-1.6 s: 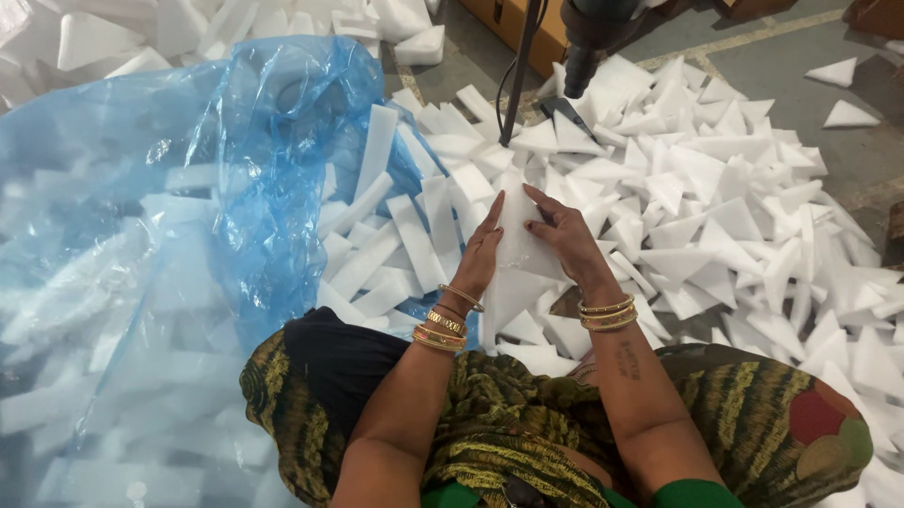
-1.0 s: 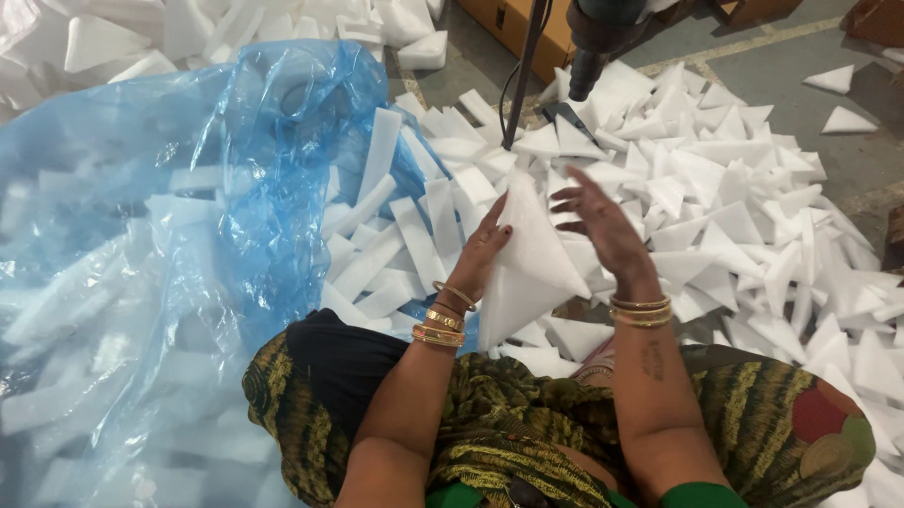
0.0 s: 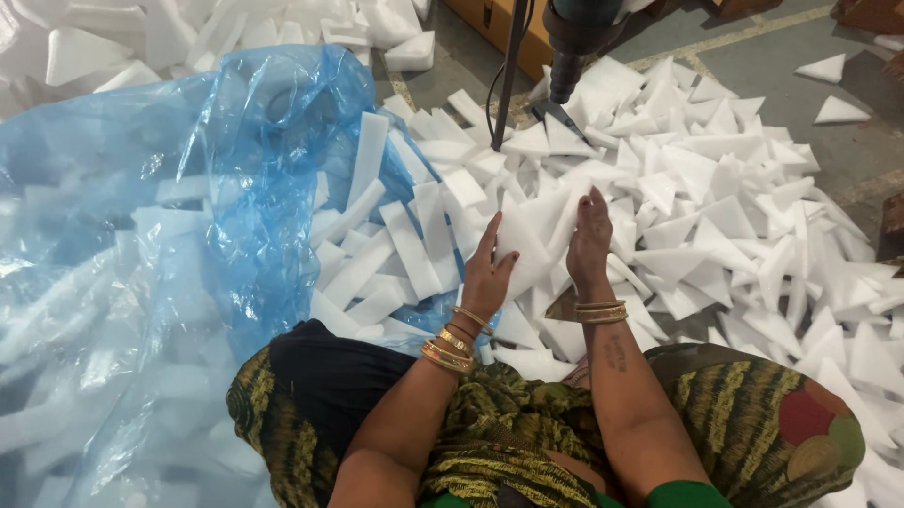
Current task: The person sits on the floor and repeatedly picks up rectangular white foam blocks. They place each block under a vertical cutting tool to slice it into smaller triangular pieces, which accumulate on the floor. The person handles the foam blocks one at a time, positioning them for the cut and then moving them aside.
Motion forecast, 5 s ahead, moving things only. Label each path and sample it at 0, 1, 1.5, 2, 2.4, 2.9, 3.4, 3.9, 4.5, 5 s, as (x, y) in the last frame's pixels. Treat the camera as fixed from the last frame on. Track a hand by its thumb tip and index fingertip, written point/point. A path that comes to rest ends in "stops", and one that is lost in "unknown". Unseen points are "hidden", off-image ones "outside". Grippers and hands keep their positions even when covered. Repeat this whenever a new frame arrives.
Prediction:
folded white foam corner piece: (540, 240) (526, 240) (519, 151) (515, 250) (511, 280) (515, 284) (502, 250) (489, 229) (507, 255) (517, 273)
left hand: (517, 256)/(499, 212) (521, 240)/(515, 197) (515, 145)/(513, 102) (511, 246)/(509, 203) (512, 278)/(515, 229) (520, 286)/(529, 236) (497, 253)/(494, 201) (447, 211)/(451, 196) (502, 256)/(496, 204) (517, 273)/(514, 225)
right hand: (583, 201)/(584, 185) (546, 190)/(534, 185) (550, 105)/(531, 102) (531, 204)/(517, 182) (538, 229)/(522, 205) (553, 217)/(529, 193) (569, 202)/(531, 194) (519, 255)/(510, 215) (540, 224)/(526, 207) (536, 226)/(524, 215)

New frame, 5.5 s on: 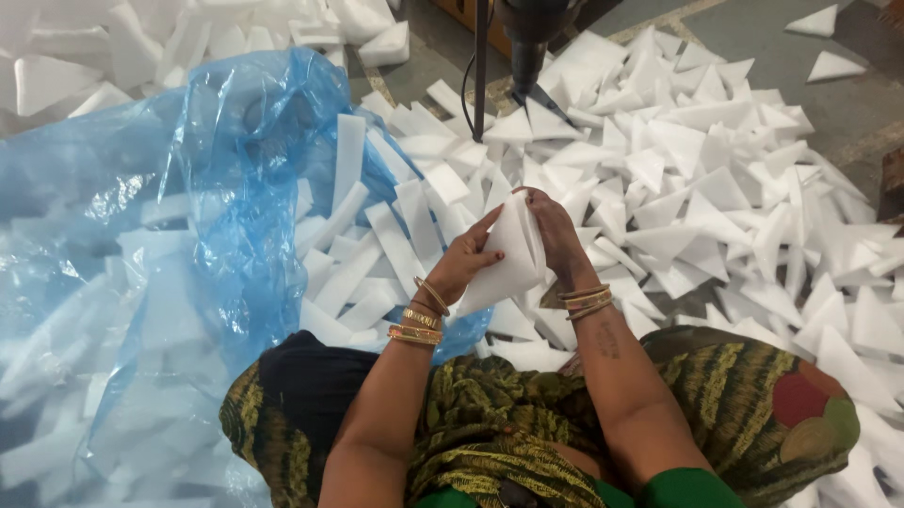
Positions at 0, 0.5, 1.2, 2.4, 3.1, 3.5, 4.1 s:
folded white foam corner piece: (506, 254) (498, 151) (509, 272) (509, 252) (439, 227) hidden hidden
left hand: (502, 258)/(502, 208) (497, 146)/(500, 99) (509, 273)/(507, 224) (463, 232)/(471, 211) (373, 206)/(377, 209) (323, 168)/(322, 156) (418, 269)/(392, 263)
right hand: (533, 203)/(513, 197) (526, 100)/(510, 106) (527, 204)/(496, 200) (550, 216)/(537, 207) (569, 218)/(564, 189) (542, 251)/(540, 244) (483, 297)/(483, 275)

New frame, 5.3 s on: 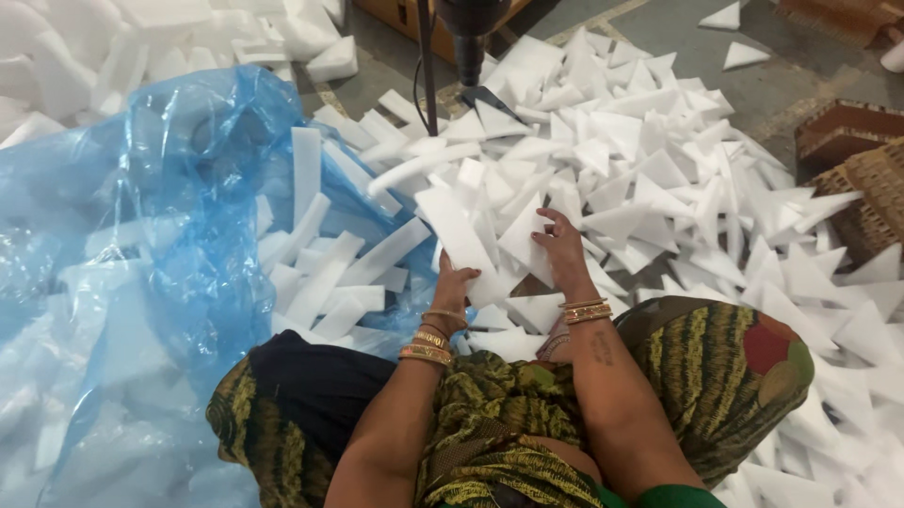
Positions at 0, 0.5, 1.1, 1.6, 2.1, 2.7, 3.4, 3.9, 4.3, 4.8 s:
white foam strip: (458, 243) (466, 241) (445, 253) (452, 266) (457, 267) (470, 242) (463, 232) (445, 272) (446, 273) (446, 257)
curved white foam strip: (422, 167) (408, 183) stops
white foam triangle: (527, 237) (499, 250) (481, 236) (477, 234) (478, 233) (483, 206) (486, 197) (464, 237) (461, 238) (472, 227)
left hand: (475, 274)/(454, 244) (460, 259)/(445, 232) (438, 234)/(438, 216) (445, 244)/(452, 209) (448, 248)/(449, 207) (451, 210)/(457, 187) (449, 194)/(449, 168) (437, 234)/(432, 206) (440, 233)/(434, 208) (430, 238)/(429, 217)
right hand: (533, 237)/(537, 211) (504, 247)/(503, 211) (505, 241)/(497, 230) (497, 241)/(497, 219) (494, 242)/(489, 209) (497, 214)/(489, 187) (494, 197)/(484, 168) (471, 233)/(462, 203) (473, 234)/(466, 206) (497, 224)/(492, 201)

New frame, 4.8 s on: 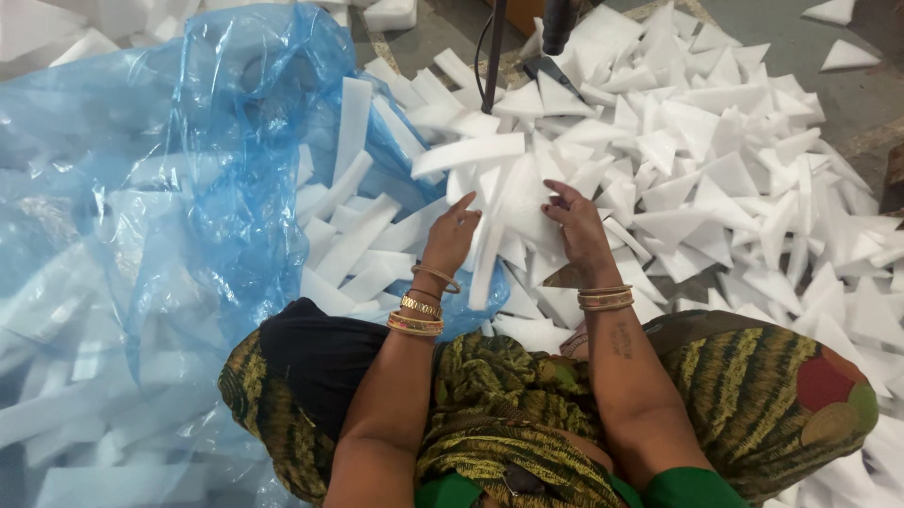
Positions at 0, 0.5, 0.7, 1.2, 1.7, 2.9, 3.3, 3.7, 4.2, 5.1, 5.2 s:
white foam strip: (490, 237) (456, 215) (436, 213) (446, 220) (472, 233) (492, 244) (499, 233) (530, 141) (502, 216) (492, 248) (491, 248)
white foam triangle: (525, 209) (488, 233) (476, 235) (489, 241) (505, 260) (517, 273) (522, 264) (555, 178) (529, 244) (518, 279) (518, 277)
white foam triangle: hidden hidden hidden hidden (572, 184) (524, 214) (525, 204) (561, 113) (529, 177) (516, 214) (514, 214)
left hand: (474, 216)/(475, 194) (425, 188)/(433, 182) (419, 191)/(419, 171) (430, 197)/(437, 174) (466, 200)/(469, 181) (488, 212)/(488, 180) (491, 200)/(495, 173) (523, 84)/(534, 81) (494, 174)/(494, 147) (506, 230)/(474, 181) (504, 228)/(476, 181)
right hand: (545, 210)/(543, 185) (514, 239)/(507, 227) (539, 215)/(532, 192) (530, 242)/(539, 217) (593, 198)/(580, 176) (533, 219)/(530, 189) (537, 209)/(533, 182) (577, 105)/(565, 84) (538, 174)/(536, 143) (517, 212)/(513, 177) (519, 211)/(513, 176)

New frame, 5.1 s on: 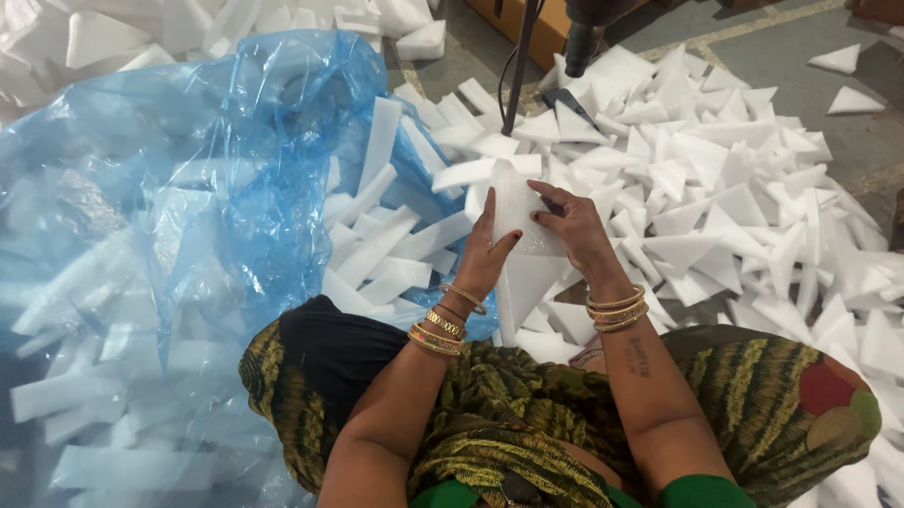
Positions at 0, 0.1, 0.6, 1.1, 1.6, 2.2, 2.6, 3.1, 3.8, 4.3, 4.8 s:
white foam strip: (506, 251) (504, 251) (509, 256) (546, 213) (526, 251) (520, 255) (523, 208) (524, 169) (512, 246) (516, 249) (507, 236)
white foam triangle: (530, 282) (529, 280) (552, 227) (575, 173) (543, 217) (546, 235) (548, 186) (552, 149) hidden hidden hidden
white foam triangle: (530, 220) (528, 220) (508, 209) (508, 205) (515, 241) (518, 244) (520, 196) (523, 158) (514, 235) (518, 238) (509, 225)
left hand: (519, 234)/(490, 188) (518, 232)/(493, 188) (512, 208)/(541, 193) (460, 204)/(464, 190) (517, 236)/(509, 191) (519, 235)/(515, 196) (522, 186)/(522, 149) (526, 144)/(528, 110) (516, 232)/(518, 194) (520, 240)/(528, 201) (507, 226)/(509, 186)
right hand: (531, 218)/(528, 185) (532, 217)/(528, 184) (570, 194)/(551, 166) (601, 175)/(598, 149) (554, 193)/(546, 179) (543, 201)/(529, 194) (552, 159)/(534, 154) (553, 128)/(540, 117) (538, 205)/(527, 179) (550, 195)/(534, 173) (592, 181)/(549, 168)

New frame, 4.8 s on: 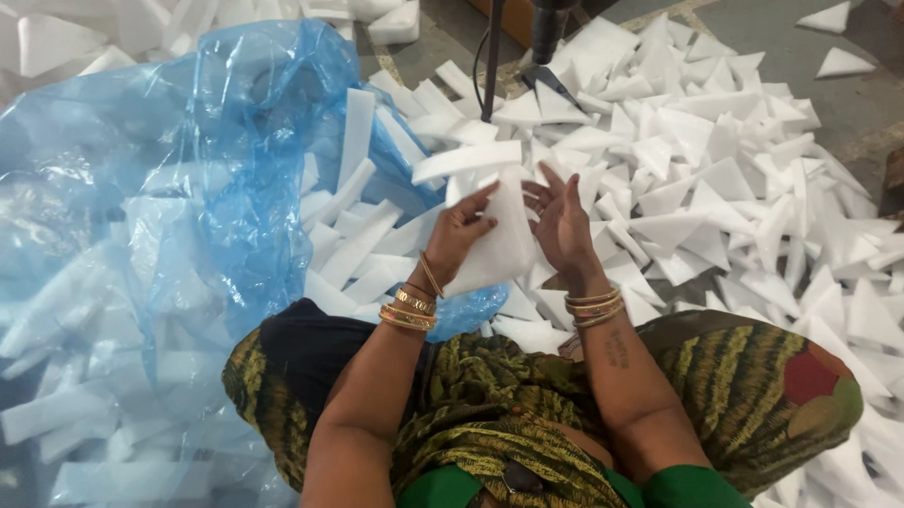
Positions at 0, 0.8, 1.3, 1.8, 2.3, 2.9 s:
white foam strip: (497, 234) (476, 211) (514, 223) (515, 225) (522, 144) (509, 231)
white foam triangle: hidden hidden (510, 218) (512, 217) (518, 137) (509, 222)
white foam triangle: (499, 223) (478, 196) (539, 204) (540, 204) (549, 124) hidden
left hand: (496, 224)/(497, 183) (468, 206)/(460, 169) (507, 243)/(501, 184) (508, 238)/(503, 181) (515, 152)/(512, 99) (510, 238)/(503, 186)
right hand: (580, 176)/(537, 163) (519, 245)/(504, 198) (552, 193)/(540, 170) (550, 190)/(532, 171) (590, 97)/(538, 90) (538, 194)/(521, 174)

